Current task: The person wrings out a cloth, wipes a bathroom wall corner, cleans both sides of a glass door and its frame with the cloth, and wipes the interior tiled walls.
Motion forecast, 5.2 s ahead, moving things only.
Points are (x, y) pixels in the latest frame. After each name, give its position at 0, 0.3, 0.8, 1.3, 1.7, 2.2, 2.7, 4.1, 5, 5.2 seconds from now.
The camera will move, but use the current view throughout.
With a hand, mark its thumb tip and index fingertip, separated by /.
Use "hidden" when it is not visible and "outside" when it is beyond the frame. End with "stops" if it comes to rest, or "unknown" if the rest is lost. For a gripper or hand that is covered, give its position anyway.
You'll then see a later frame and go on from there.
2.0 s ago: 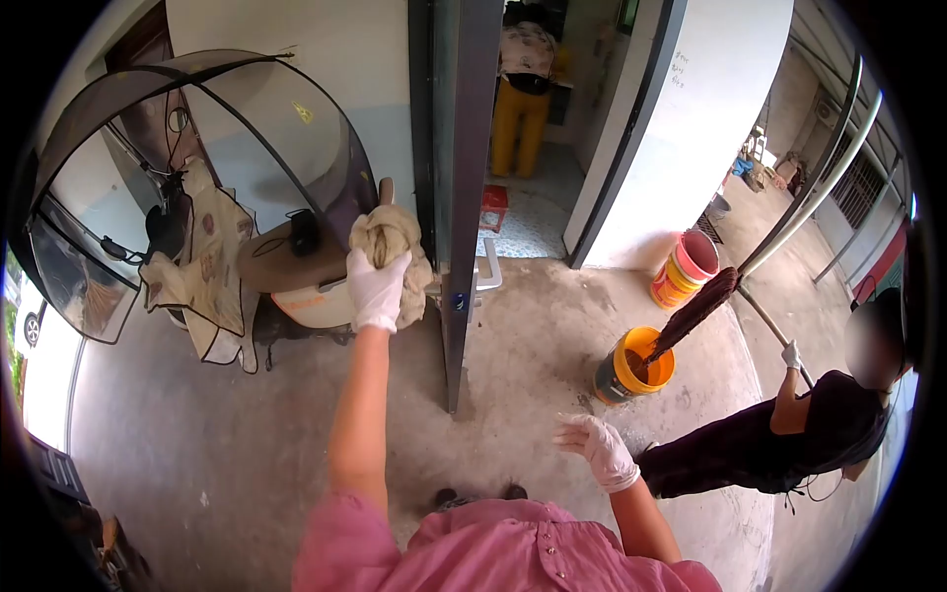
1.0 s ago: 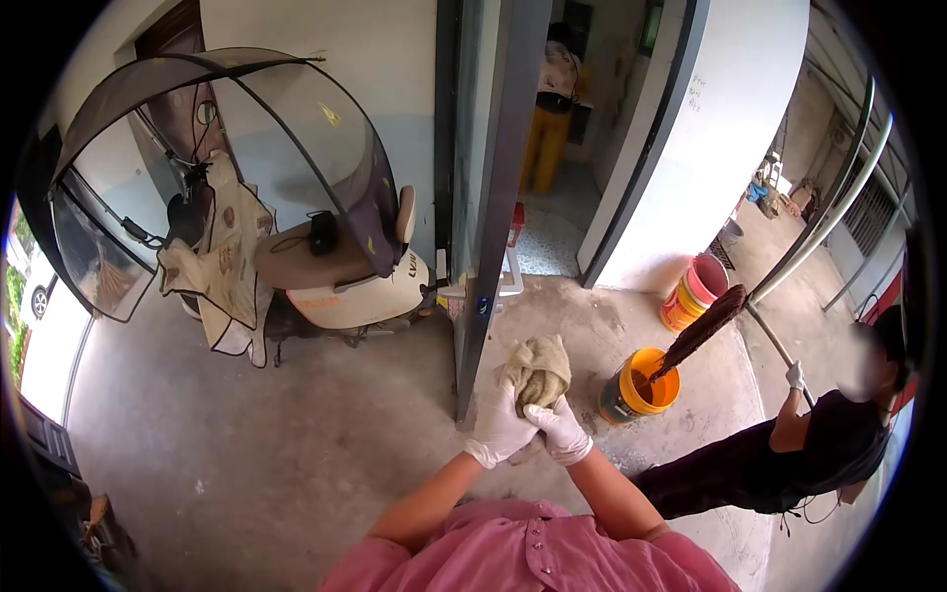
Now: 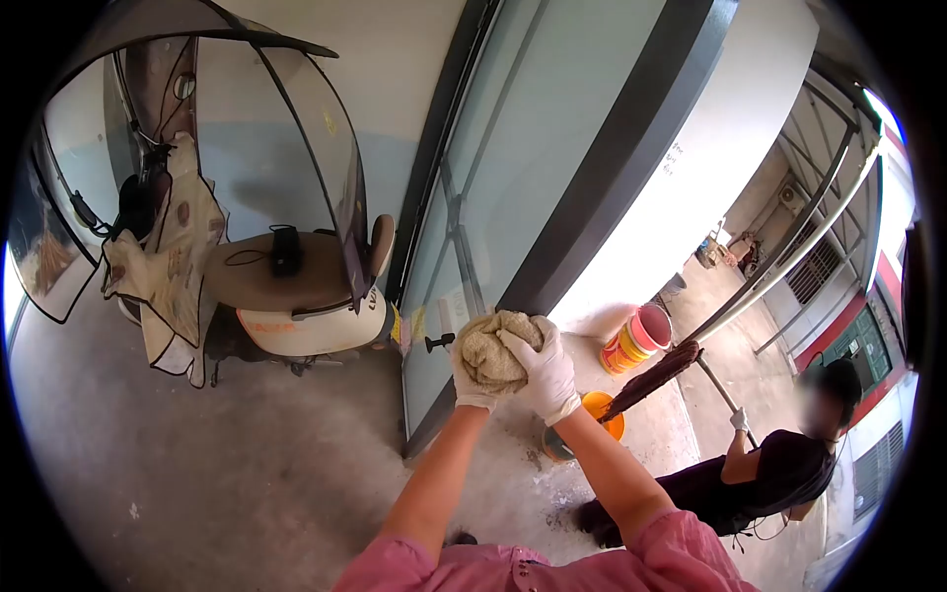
beige cleaning cloth: (496, 352) (527, 362) (438, 282) (557, 189) (497, 64) (630, 60) (478, 71) (636, 173) (638, 13) (516, 15)
frosted glass door with dark frame: (518, 192) (518, 192) (518, 192) (556, 169) (554, 156) (536, 122) (544, 140) (563, 170) (582, 166) (576, 162)
left hand: (517, 347)/(485, 315) (547, 429)/(525, 356) (488, 309)/(468, 283) (598, 232)/(584, 178) (519, 59)/(508, 57) (614, 82)/(618, 42) (493, 66)/(477, 65) (638, 183)/(646, 161) (647, 22)/outside (532, 14)/(515, 13)
right hand: (516, 367)/(508, 324) (535, 365)/(551, 319) (618, 277)/(643, 218) (606, 218)/(611, 200) (597, 239)/(607, 226) (580, 205)/(609, 201) (602, 231)/(627, 231) (665, 234)/(657, 246) (666, 251)/(656, 267) (673, 266)/(667, 278)

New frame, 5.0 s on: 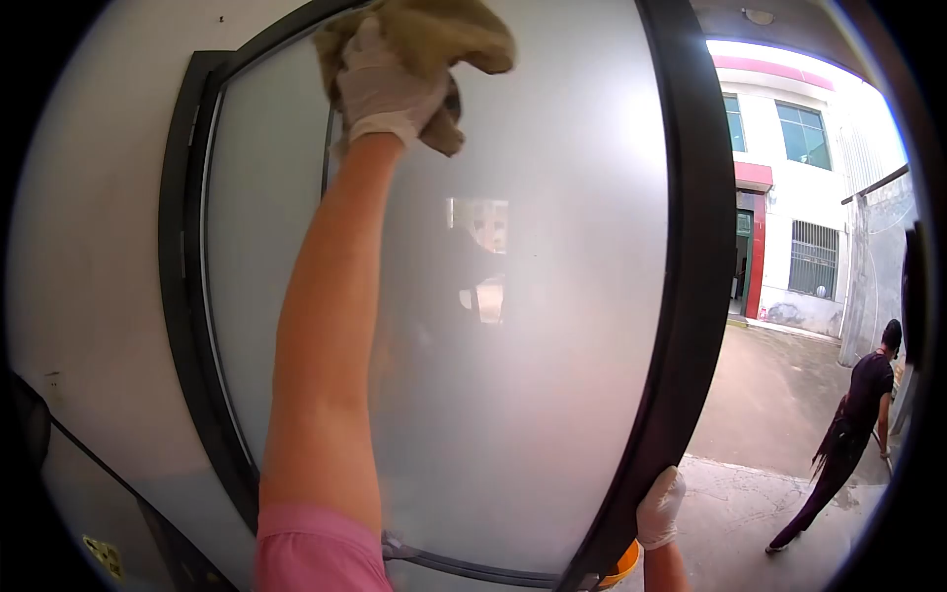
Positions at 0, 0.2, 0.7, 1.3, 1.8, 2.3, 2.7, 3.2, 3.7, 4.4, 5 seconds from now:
beige cleaning cloth: (411, 59) (211, 197) (220, 131) (636, 18) (302, 40) (232, 106) (210, 314) (584, 295) (213, 360) (533, 451) (258, 496)
frosted glass door with dark frame: (436, 422) (418, 409) (420, 387) (408, 391) (458, 393) (577, 356) (518, 378) (471, 384) (456, 411) (450, 441) (457, 470)
left hand: (438, 67)/(388, 30) (231, 183)/(210, 193) (235, 109)/(229, 119) (672, 30)/outside (324, 26)/(307, 13) (252, 102)/(230, 89) (199, 299)/(203, 280) (602, 285)/(596, 217) (231, 345)/(205, 350) (537, 464)/(534, 433) (290, 502)/(280, 497)
right hand: (668, 470)/(653, 487) (682, 473)/(670, 479) (696, 486)/(684, 471) (663, 482)/(656, 482) (695, 481)/(692, 463) (774, 418)/(759, 408) (763, 404)/(741, 400) (742, 391)/(721, 384) (723, 403)/(700, 398) (718, 399)/(700, 395) (710, 394)/(695, 388)

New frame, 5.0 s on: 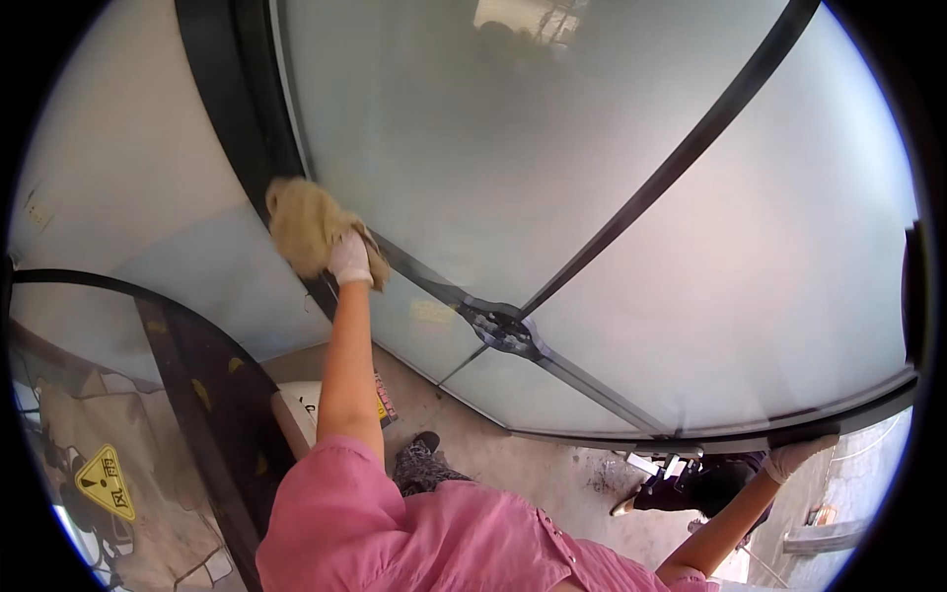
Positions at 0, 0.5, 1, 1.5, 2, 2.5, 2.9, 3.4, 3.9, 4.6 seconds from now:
beige cleaning cloth: (318, 229) (559, 367) (410, 294) (385, 279) (722, 445) hidden hidden (794, 414) hidden hidden
frosted glass door with dark frame: (592, 266) (603, 282) (598, 287) (602, 281) (665, 288) (674, 226) (690, 215) (688, 177) (688, 184) (674, 176)
left hand: (360, 239)/(347, 230) (607, 384)/(618, 354) (448, 301)/(423, 277) (388, 263)/(371, 255) (704, 448)/(722, 437) unknown
right hand: (839, 437)/(831, 402) (838, 437)/(831, 396) (836, 436)/(830, 406) (836, 439)/(833, 406) (830, 436)/(825, 402) (817, 429)/(793, 419) (822, 436)/(797, 431) (818, 421)/(807, 412) (820, 445)/(809, 434) (797, 462)/(788, 436)

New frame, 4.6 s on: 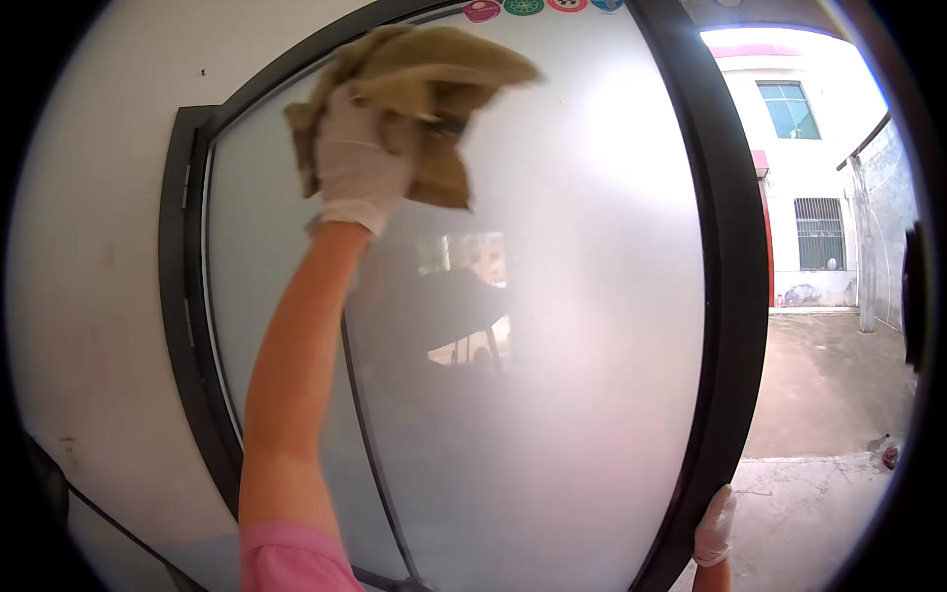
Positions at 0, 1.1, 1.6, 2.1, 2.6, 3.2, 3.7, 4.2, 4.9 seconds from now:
beige cleaning cloth: (407, 111) outside (646, 521) outside outside outside (707, 546) (660, 534) (644, 538)
frosted glass door with dark frame: (451, 451) (440, 438) (439, 483) (469, 514) (489, 536) outside stops
left hand: (410, 131)/(377, 101) outside (683, 497)/(684, 469) outside outside outside (684, 557)/(688, 558) (641, 557)/(632, 558) (653, 526)/(643, 529)
right hand: (721, 491)/(706, 487) (723, 503)/(703, 515) (706, 486)/(694, 493) (707, 476)/(695, 492) (702, 485)/(693, 495) (744, 578)/outside (723, 524)/(711, 516) (672, 505)/(649, 506) (632, 513)/(619, 512)

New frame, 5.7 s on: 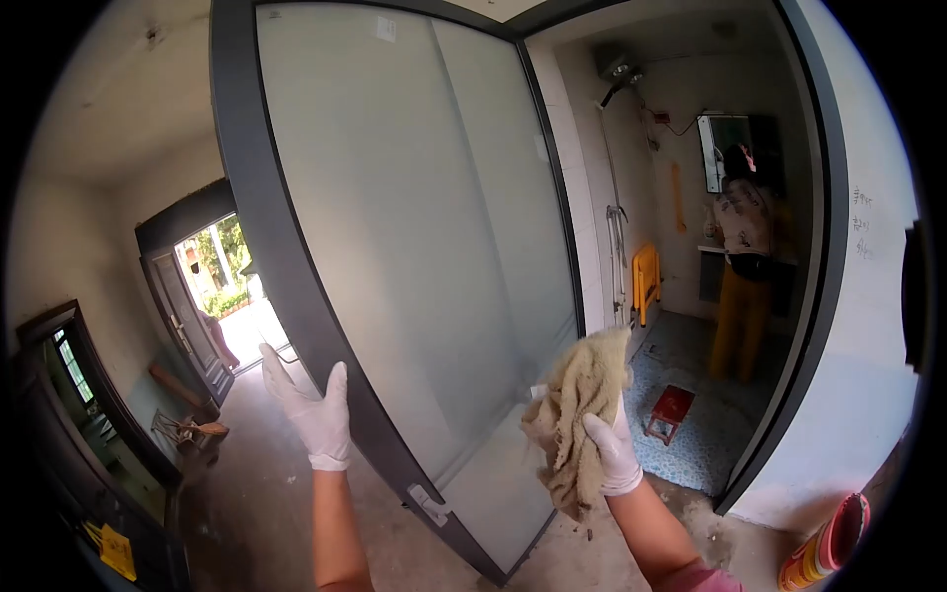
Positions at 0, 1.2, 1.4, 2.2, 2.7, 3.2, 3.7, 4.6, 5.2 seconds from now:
beige cleaning cloth: (577, 419) (514, 83) (502, 81) (266, 17) (299, 270) (354, 74) (524, 81) (568, 97) (540, 56)
frosted glass door with dark frame: (444, 326) (405, 313) (412, 314) (448, 309) (454, 317) (416, 309) (411, 295) (418, 315) hidden
left hand: (342, 370)/(280, 342) (333, 372)/(306, 357) (341, 361)/(316, 347) (349, 357)/(329, 338) (327, 373)/(324, 345) (309, 374)/(290, 369) (321, 340)/(293, 375) (327, 349)/(289, 388) unknown
right hand: (591, 416)/(586, 362) (486, 55)/(497, 45) (480, 48)/(493, 36) outside (299, 301)/(261, 277) (333, 48)/(333, 29) (506, 43)/(510, 29) (557, 75)/(561, 61) (539, 29)/(555, 18)

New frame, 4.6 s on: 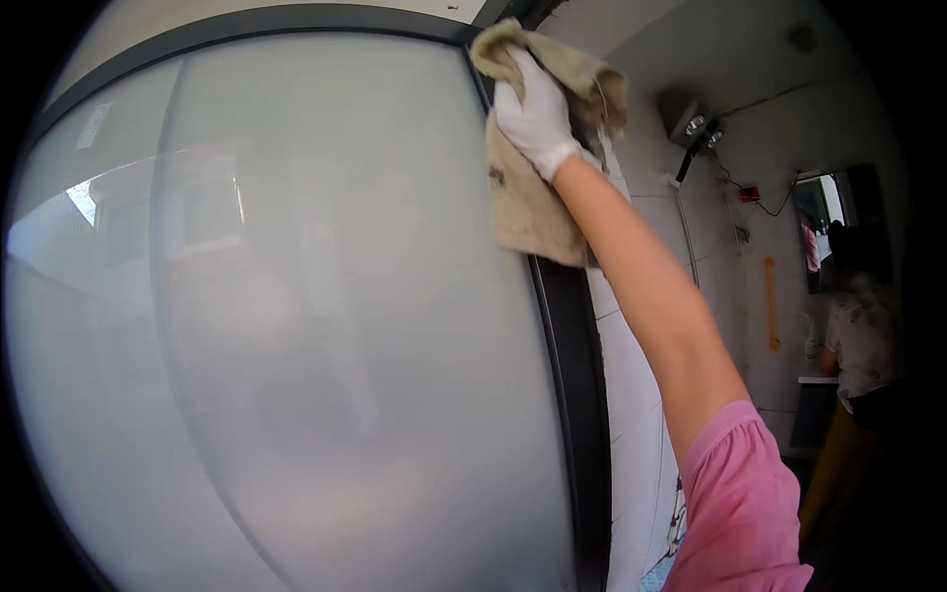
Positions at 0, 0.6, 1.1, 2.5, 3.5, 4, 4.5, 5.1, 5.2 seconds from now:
beige cleaning cloth: (550, 141) (501, 68) (527, 99) hidden (403, 452) hidden (514, 207) (88, 410) hidden
frosted glass door with dark frame: (303, 518) hidden hidden hidden outside outside (250, 576) (245, 587) (254, 590)
right hand: (504, 82)/(509, 47) (469, 5)/outside (473, 52)/(474, 34) unknown

